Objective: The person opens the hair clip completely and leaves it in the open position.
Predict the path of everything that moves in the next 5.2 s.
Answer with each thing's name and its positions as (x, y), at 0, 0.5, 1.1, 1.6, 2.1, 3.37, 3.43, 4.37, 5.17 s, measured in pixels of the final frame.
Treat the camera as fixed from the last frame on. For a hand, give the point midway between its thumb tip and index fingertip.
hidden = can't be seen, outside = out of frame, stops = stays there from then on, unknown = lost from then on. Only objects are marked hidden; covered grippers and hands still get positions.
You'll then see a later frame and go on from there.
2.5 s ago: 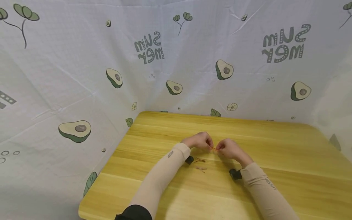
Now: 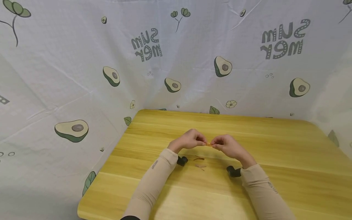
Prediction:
orange hair clip: (208, 144) (207, 143) (206, 143) (205, 143) (204, 144) (203, 145) (203, 145) (202, 147) (201, 149)
right hand: (219, 147) (217, 145) (216, 146) (214, 146) (214, 147) (213, 148) (213, 148) (212, 150) (211, 152)

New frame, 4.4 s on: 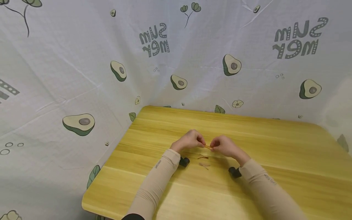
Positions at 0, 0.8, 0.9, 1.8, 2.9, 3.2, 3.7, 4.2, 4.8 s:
right hand: (218, 150) (217, 152) (217, 152) (216, 153) (220, 145) (227, 142) (241, 142) (246, 147) (247, 152)

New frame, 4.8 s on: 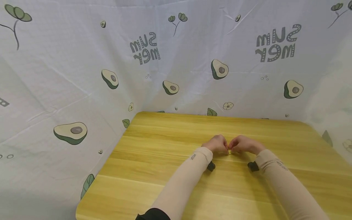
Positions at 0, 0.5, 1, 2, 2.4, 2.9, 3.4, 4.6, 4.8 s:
yellow hair clip: (229, 152) (229, 152) (229, 152) (230, 151) (230, 149) (228, 145) (226, 145) (223, 145) (222, 146)
left hand: (234, 154) (234, 154) (233, 153) (234, 153) (234, 151) (233, 147) (231, 147) (228, 146) (227, 147)
right hand: (238, 151) (239, 152) (239, 152) (240, 153) (240, 151) (237, 147) (235, 147) (233, 146) (232, 146)

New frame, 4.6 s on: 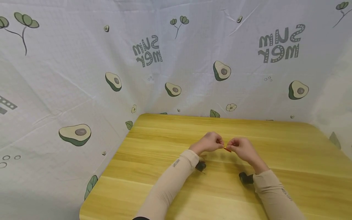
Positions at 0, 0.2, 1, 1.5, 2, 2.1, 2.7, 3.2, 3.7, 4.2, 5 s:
yellow hair clip: (225, 147) (224, 147) (221, 148) (217, 152) (211, 158) (210, 158) (206, 164) (204, 167) (204, 170) (203, 172) (203, 176)
left hand: (231, 148) (230, 148) (226, 150) (221, 153) (214, 158) (214, 159) (209, 167) (208, 170) (206, 172) (206, 174) (205, 179)
right hand: (235, 148) (234, 148) (230, 150) (226, 153) (221, 159) (220, 159) (216, 166) (215, 168) (214, 171) (213, 174) (214, 178)

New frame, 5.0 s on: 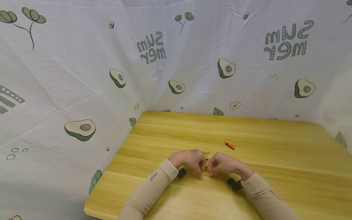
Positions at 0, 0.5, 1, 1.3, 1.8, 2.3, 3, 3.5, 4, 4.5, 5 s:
left hand: (208, 176) (208, 178) (208, 177) (212, 173) (224, 148) (234, 142) (234, 146) stops

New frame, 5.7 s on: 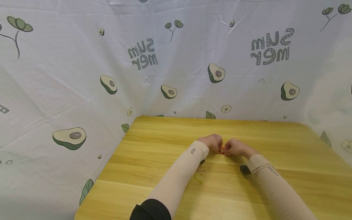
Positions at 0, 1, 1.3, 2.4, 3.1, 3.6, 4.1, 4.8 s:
red hair clip: (222, 153) (221, 149) (220, 147) (218, 145) (217, 149) (215, 152) (215, 156) (215, 158)
right hand: (233, 155) (232, 151) (230, 150) (229, 148) (228, 151) (226, 154) (226, 157) (225, 161)

